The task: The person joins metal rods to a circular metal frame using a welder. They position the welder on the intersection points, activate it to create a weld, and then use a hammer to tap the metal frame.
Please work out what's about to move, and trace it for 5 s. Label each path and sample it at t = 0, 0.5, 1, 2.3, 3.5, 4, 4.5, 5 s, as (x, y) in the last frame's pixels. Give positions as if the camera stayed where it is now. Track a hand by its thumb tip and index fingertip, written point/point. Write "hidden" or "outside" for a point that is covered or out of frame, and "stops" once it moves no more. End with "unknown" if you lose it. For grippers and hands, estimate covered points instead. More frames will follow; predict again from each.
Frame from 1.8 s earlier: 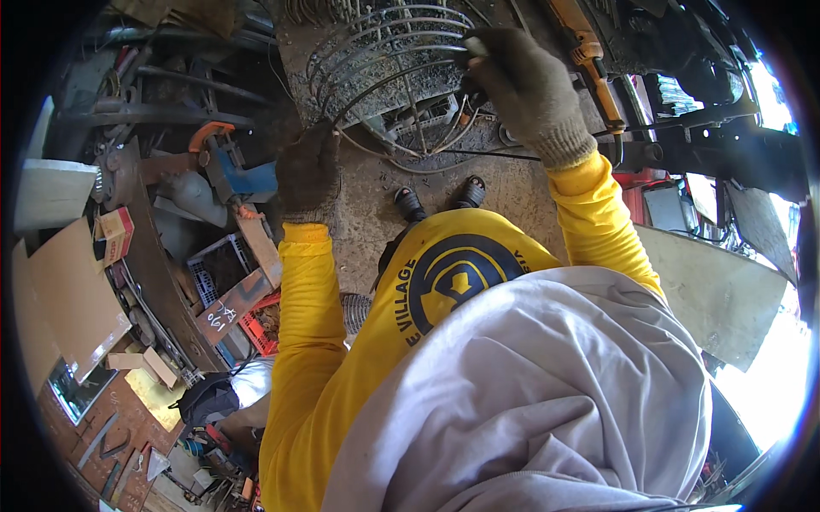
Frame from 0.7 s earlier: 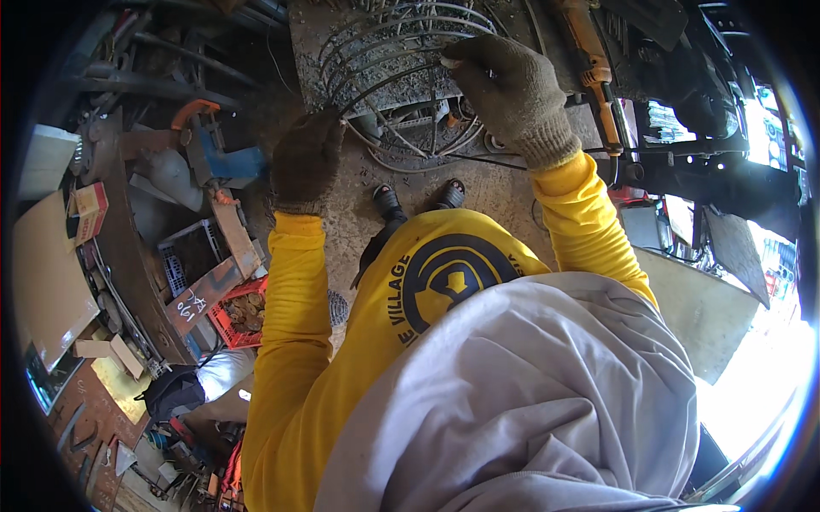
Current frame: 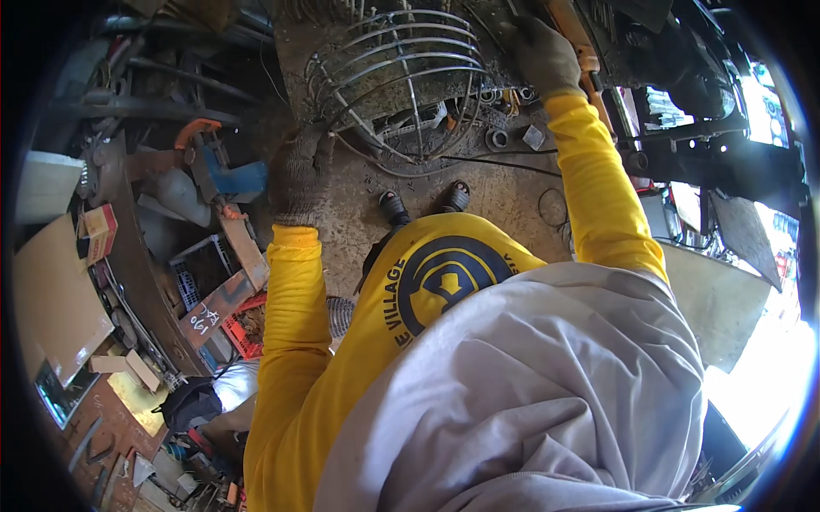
small white chalk piece: (480, 51) (504, 45) stops
left hand: (328, 134)/(323, 125) (325, 137)/(316, 132) (319, 131)/(306, 122) (352, 107)/(341, 93) stops
right hand: (511, 32)/(517, 22) (483, 86)/(485, 68) (478, 88)/(481, 77) (482, 89)/(484, 76) (499, 107)/(500, 91) (485, 90)/(483, 82) stops

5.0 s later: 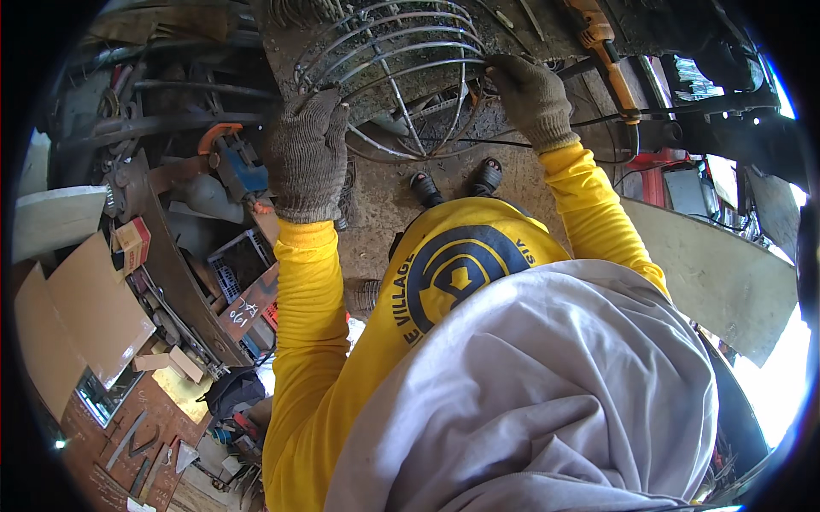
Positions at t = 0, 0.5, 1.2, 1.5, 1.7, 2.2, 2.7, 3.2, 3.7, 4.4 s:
right hand: (490, 69)/(488, 59) (491, 68)/(487, 59) (492, 69)/(491, 60) (493, 70)/(492, 60) (495, 70)/(492, 60) (499, 72)/(499, 59) (685, 81)/(687, 70) (723, 123)/(723, 118) (721, 117)/(722, 113) (711, 118)/(709, 115)

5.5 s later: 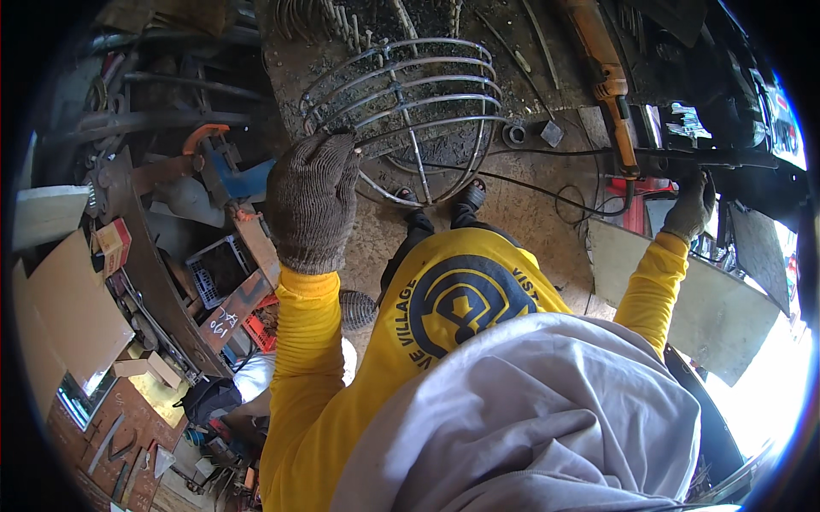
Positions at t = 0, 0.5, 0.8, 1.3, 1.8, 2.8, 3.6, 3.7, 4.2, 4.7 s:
welding electrode holder with electrode: hidden hidden hidden hidden (726, 157) (770, 199) (703, 127) (705, 124) (682, 104) (659, 95)
left hand: (352, 156)/(344, 138) (351, 154)/(342, 138) (351, 153)/(343, 139) (352, 153)/(342, 139) (337, 153)/(333, 140) (354, 145)/(344, 131) (356, 141)/(357, 121) (351, 143)/(352, 122) (344, 143)/(346, 124) (346, 149)/(344, 129)
right hand: (701, 173)/(700, 166) (700, 175)/(699, 168) (700, 176)/(699, 169) (700, 174)/(698, 167) (700, 156)/(708, 165) (755, 196)/(751, 188) (684, 201)/(685, 157) (689, 192)/(681, 148) (676, 178)/(664, 139) (660, 170)/(655, 124)

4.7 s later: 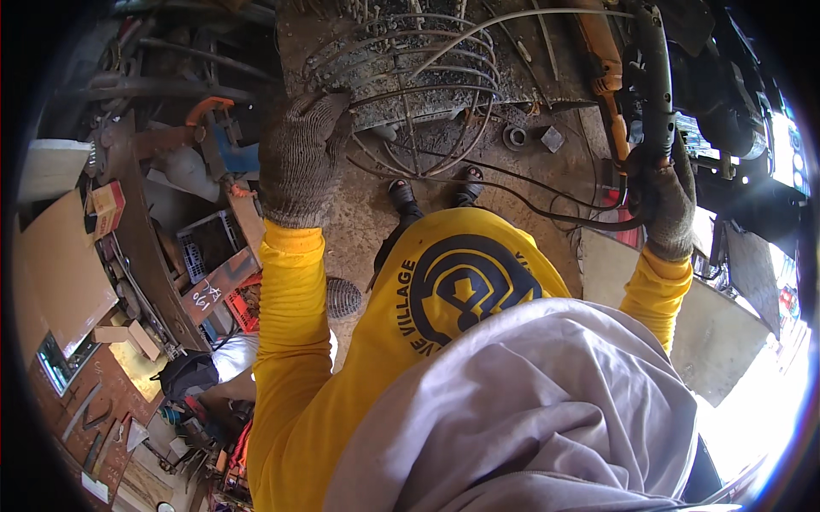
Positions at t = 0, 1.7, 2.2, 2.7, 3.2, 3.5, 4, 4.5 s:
welding electrode holder with electrode: (656, 90) (655, 78) (666, 77) (657, 75) stops
right hand: (655, 161)/(651, 119) (659, 145)/(651, 101) (668, 146)/(660, 105) (662, 140)/(655, 100) stops

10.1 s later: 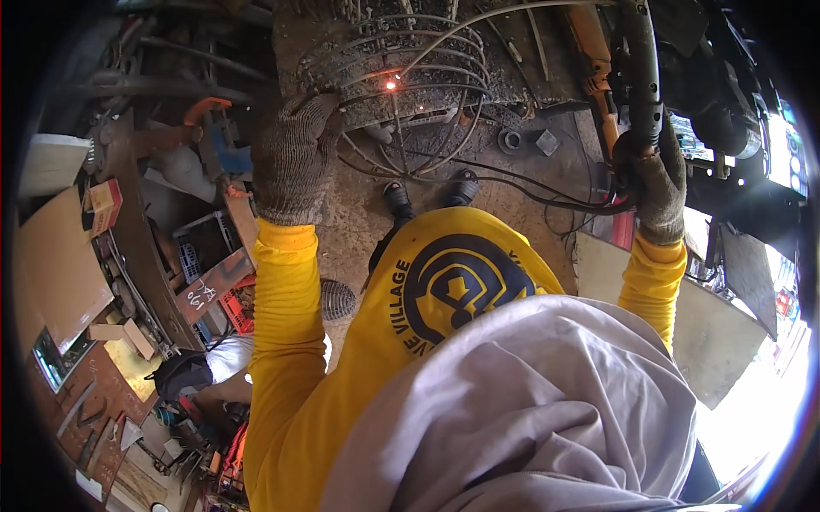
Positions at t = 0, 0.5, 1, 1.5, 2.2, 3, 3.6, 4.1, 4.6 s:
left hand: (335, 113)/(332, 95) (338, 112)/(331, 96) (337, 116)/(319, 98) (303, 131)/(288, 116) (275, 164)/(266, 153) (288, 160)/(280, 144) (288, 161)/(280, 140) (285, 167)/(277, 150) (288, 177)/(279, 160)
right hand: (644, 146)/(637, 101) (640, 144)/(634, 100) (637, 143)/(632, 98) (636, 142)/(630, 97) (641, 140)/(622, 115) (637, 146)/(633, 99) (635, 145)/(629, 99) (634, 141)/(627, 106) (636, 149)/(638, 113)

